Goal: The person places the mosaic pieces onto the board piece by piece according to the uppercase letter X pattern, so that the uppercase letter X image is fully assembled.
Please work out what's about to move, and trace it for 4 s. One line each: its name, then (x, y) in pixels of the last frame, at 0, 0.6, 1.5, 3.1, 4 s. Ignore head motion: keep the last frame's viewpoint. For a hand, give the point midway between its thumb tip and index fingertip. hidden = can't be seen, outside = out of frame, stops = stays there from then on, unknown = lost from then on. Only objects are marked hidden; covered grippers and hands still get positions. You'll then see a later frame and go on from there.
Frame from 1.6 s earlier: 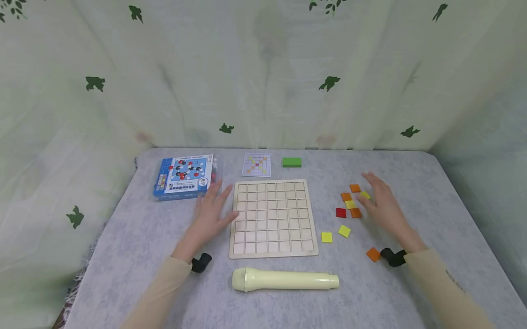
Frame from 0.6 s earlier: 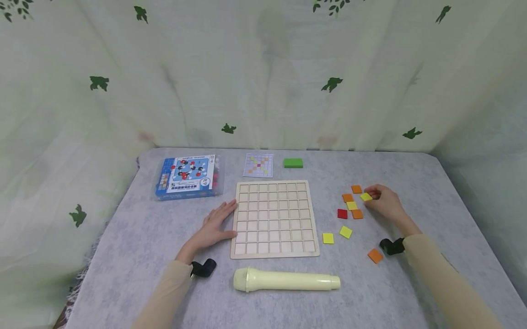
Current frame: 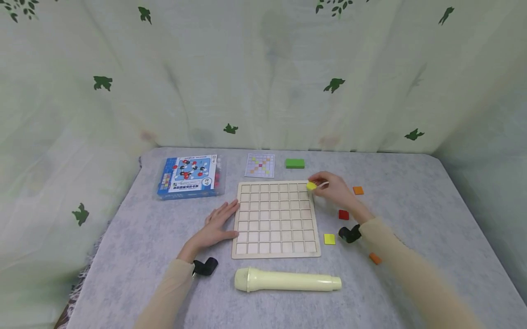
yellow square tile: (311, 186) (258, 196) stops
orange square tile: (349, 198) (349, 198) (349, 198) (328, 191) (294, 195)
right hand: (303, 186) (252, 196) (279, 193) (318, 193) (291, 193)

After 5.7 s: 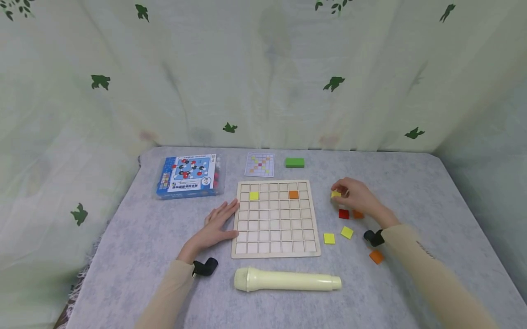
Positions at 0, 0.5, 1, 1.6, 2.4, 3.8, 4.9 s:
yellow square tile: (336, 195) (274, 202) (265, 204) stops
orange square tile: (359, 215) (359, 215) (359, 215) (359, 215) (356, 210) (284, 204) (284, 204)
red square tile: (343, 214) (343, 214) (343, 214) (343, 214) (343, 214) hidden (322, 210)
right hand: (324, 196) (264, 203) (255, 205) (280, 198) (345, 211) (287, 200) (315, 211)

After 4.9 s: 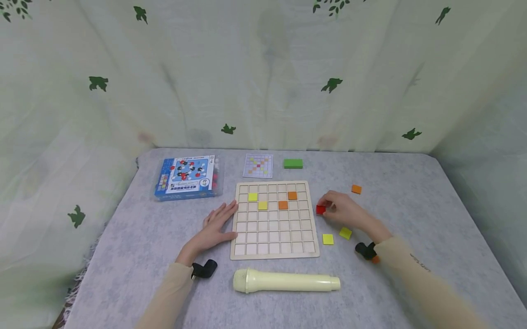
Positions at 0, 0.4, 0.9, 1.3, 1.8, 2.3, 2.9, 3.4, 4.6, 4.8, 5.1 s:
red square tile: (320, 210) (281, 213) (273, 215) stops
orange square tile: (376, 260) (376, 260) (376, 260) (376, 260) (376, 260) (374, 256) (329, 229) (274, 223) (263, 226) stops
right hand: (313, 212) (275, 214) (267, 215) (303, 211) (356, 232) (364, 256) (321, 232) (266, 223) (312, 221) (332, 232) (334, 236)

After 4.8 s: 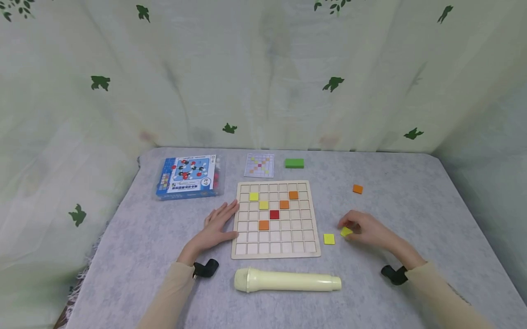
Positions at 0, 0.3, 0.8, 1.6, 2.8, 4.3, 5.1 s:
yellow square tile: (347, 232) (347, 234) (317, 222) (286, 224) stops
orange square tile: (357, 189) (357, 189) (357, 189) (357, 189) (339, 190) (253, 237) (253, 237)
right hand: (333, 232) (336, 236) (307, 225) (280, 221) (329, 191) (264, 227) (316, 237)

